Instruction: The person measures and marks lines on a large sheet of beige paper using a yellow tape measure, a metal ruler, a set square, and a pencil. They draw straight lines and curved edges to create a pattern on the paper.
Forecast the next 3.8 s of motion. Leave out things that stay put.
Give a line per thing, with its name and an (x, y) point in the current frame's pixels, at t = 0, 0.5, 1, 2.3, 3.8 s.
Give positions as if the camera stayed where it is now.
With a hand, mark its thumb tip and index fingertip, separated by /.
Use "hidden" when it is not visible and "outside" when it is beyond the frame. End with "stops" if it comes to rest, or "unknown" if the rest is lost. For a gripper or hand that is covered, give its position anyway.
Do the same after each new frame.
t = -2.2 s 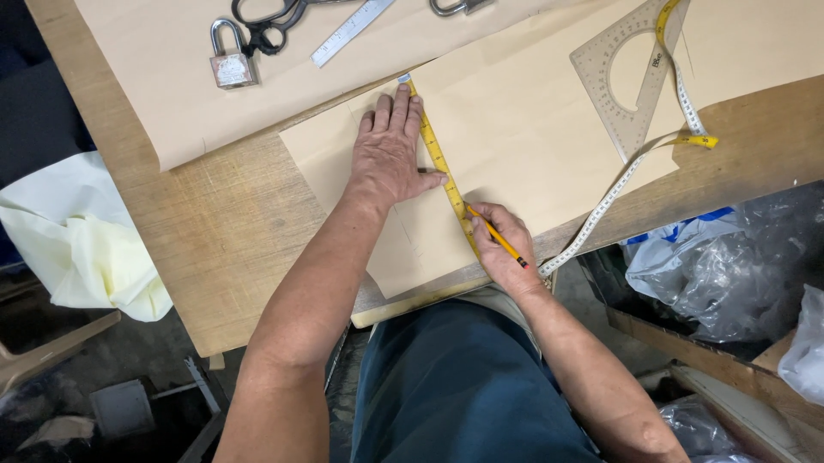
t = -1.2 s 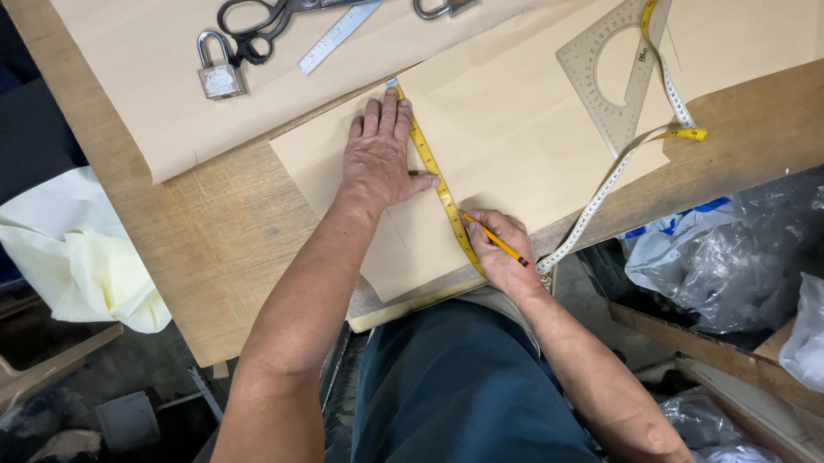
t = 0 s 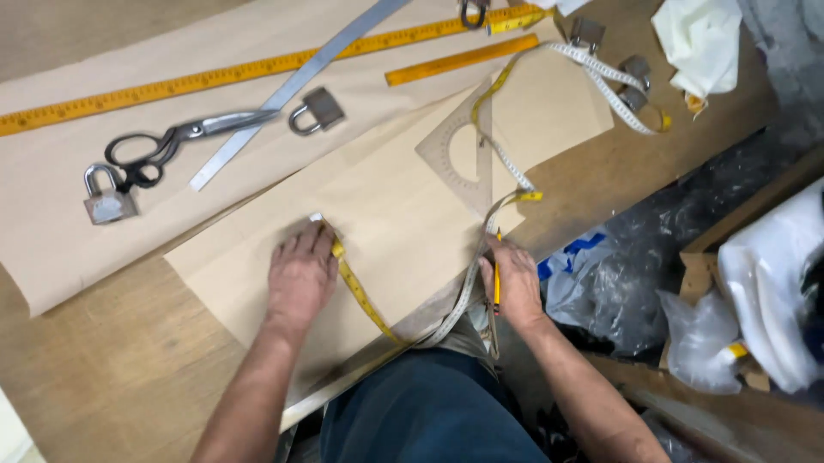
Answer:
yellow and white tape measure: (444, 328) (502, 285) (516, 277) (480, 193) (510, 219)
yellow pencil: (497, 273) (503, 206) (563, 202) (511, 231) (525, 186)
clear plastic set square: (463, 154) (484, 150) (553, 155) (578, 148) (578, 148)
left hand: (334, 260)/(330, 230) (374, 238)/(377, 245) (342, 264)/(344, 276) (452, 161)/(428, 130) (470, 166)/(444, 124)
right hand: (480, 258)/(485, 236) (487, 203)/(487, 175) (549, 196)/(560, 169) (492, 230)/(483, 203) (508, 180)/(497, 171)

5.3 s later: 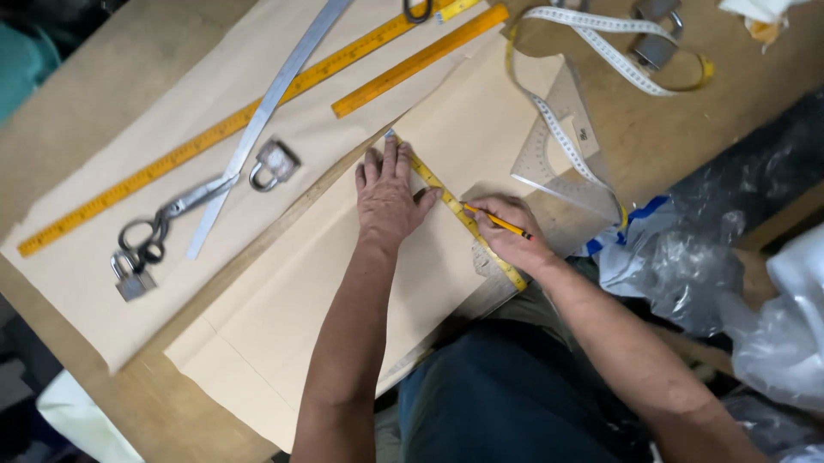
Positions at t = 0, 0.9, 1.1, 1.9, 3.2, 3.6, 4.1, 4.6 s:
yellow and white tape measure: (496, 257) (539, 111) (550, 88) outside (646, 84) (646, 84) (646, 84) hidden
yellow pencil: (498, 221) (564, 153) (555, 136) outside (495, 201) (488, 205) (484, 205) (508, 235)
curved metal ruler: (279, 84) (279, 84) (279, 84) (279, 84) (285, 83) (288, 80) (300, 84) (318, 168)
left hand: (440, 194)/(404, 149) (484, 235)/(457, 211) (461, 265)/(431, 236) (464, 262)/(434, 232) (218, 229)/(201, 220) (214, 226)/(199, 225) (244, 260)/(234, 263) (253, 340)/(241, 337)
right hand: (475, 213)/(465, 205) (555, 135)/(547, 120) (539, 132)/(562, 112) outside (470, 195)/(462, 186) (469, 195)/(460, 185) (468, 195)/(457, 187) (493, 207)/(499, 182)

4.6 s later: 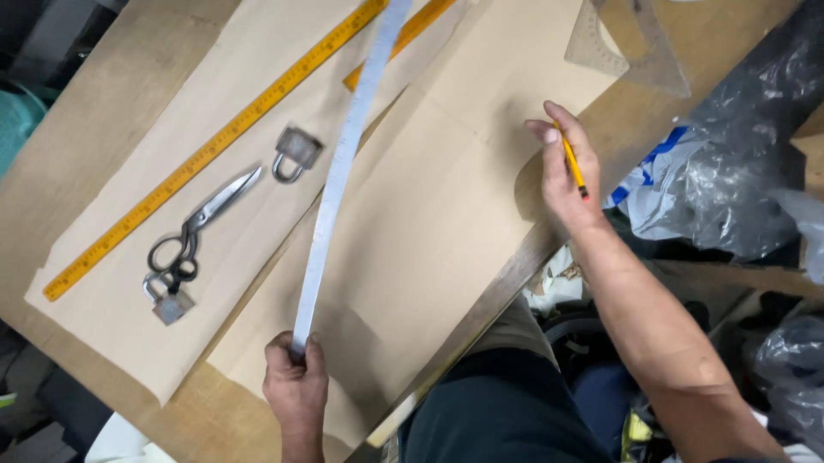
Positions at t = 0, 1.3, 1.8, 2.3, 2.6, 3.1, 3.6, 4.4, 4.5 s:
yellow pencil: (570, 159) (500, 382) (367, 439) (304, 357) (301, 359) (298, 364) (341, 427) (355, 430) (355, 432)
curved metal ruler: (348, 144) (434, 288) (407, 306) (431, 259) (422, 273) (401, 294) (404, 294) (405, 291) (407, 286)
left hand: (313, 341)/(298, 341) (377, 413)/(375, 396) (378, 443)/(373, 421) (338, 372)/(318, 358) (336, 376)/(317, 361) (332, 382)/(312, 362) (349, 456)/(344, 426) outside/(354, 433) outside/(351, 433)
right hand: (550, 132)/(548, 107) (491, 370)/(480, 349) (371, 426)/(378, 404) (418, 301)/(444, 245) (381, 353)/(415, 290) (368, 376)/(399, 310) (373, 375)/(404, 308) stops

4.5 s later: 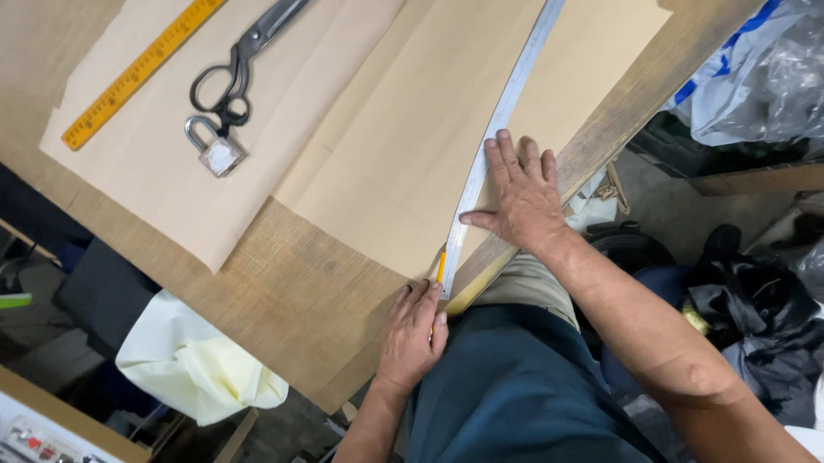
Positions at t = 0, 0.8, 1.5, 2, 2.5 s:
yellow pencil: (439, 282) (467, 179) (432, 237) (431, 235) (455, 219)
curved metal ruler: (502, 116) (499, 115) (527, 85) (536, 61) (539, 54)
left hand: (441, 314)/(436, 283) (467, 204)/(467, 179) (433, 277)/(433, 244) (434, 277)/(429, 246) (454, 259)/(451, 229)
right hand: (460, 219)/(490, 140) (467, 220)/(490, 142) (473, 196)/(512, 120) (477, 171)/(521, 90) (481, 165)/(522, 82)

